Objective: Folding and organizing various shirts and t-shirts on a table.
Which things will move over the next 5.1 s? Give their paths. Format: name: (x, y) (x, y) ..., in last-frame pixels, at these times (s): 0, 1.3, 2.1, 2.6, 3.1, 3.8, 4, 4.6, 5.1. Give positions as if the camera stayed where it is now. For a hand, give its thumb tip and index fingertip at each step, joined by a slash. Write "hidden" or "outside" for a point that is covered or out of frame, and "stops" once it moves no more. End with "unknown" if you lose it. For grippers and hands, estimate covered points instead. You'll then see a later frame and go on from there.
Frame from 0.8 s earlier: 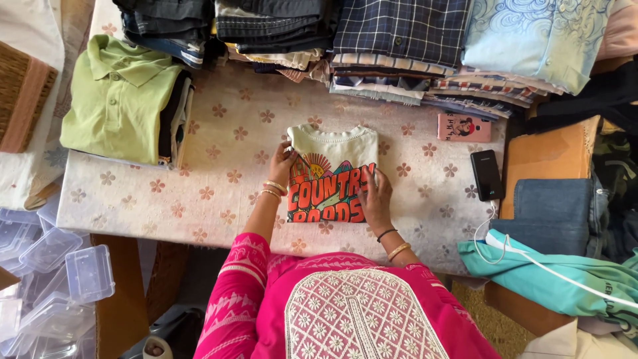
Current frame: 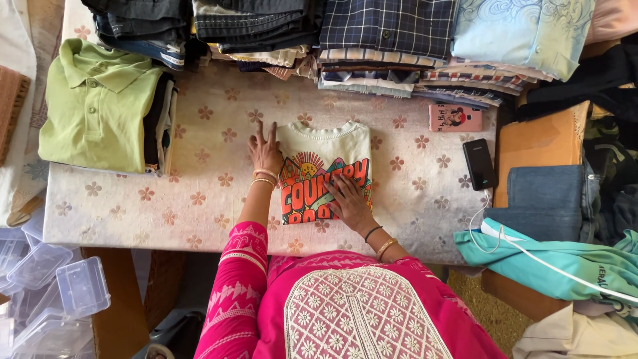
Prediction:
cream Country Roads graphic t-shirt: (324, 175) (329, 173) (314, 195) (249, 194) (100, 122) (103, 105) (83, 99) (97, 103) (85, 101)
left hand: (276, 145)/(275, 123) (290, 166)/(279, 167) (282, 180)/(281, 165) (217, 184)/(216, 170) (57, 113)/(42, 88) (55, 88)/(29, 84) (47, 88)/(22, 78) (48, 65)/(35, 63) (101, 64)/(80, 44)
right hand: (326, 204)/(325, 181) (360, 165)/(367, 164) (352, 179)/(350, 168) (293, 178)/(294, 156) (155, 107)/(158, 82) (153, 91)/(159, 76) (140, 93)/(134, 51) (163, 76)/(162, 79) (141, 80)/(135, 81)

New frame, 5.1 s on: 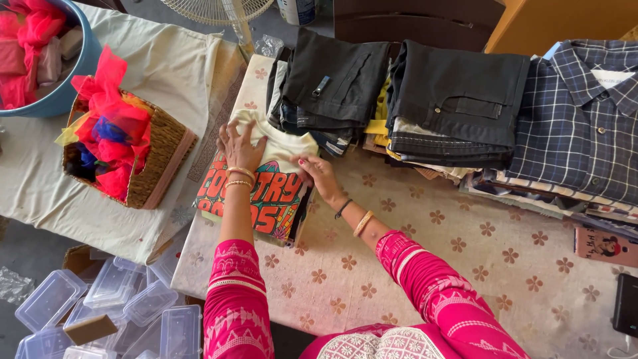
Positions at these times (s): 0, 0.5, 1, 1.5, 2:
left hand: (265, 141)/(254, 123) (274, 142)/(264, 130) (276, 133)/(271, 128) (258, 173)/(239, 154) (270, 184)/(249, 161)
right hand: (301, 163)/(292, 161) (299, 164)/(297, 140) (281, 173)/(275, 147) (295, 162)/(299, 139) (367, 244)/(368, 225)

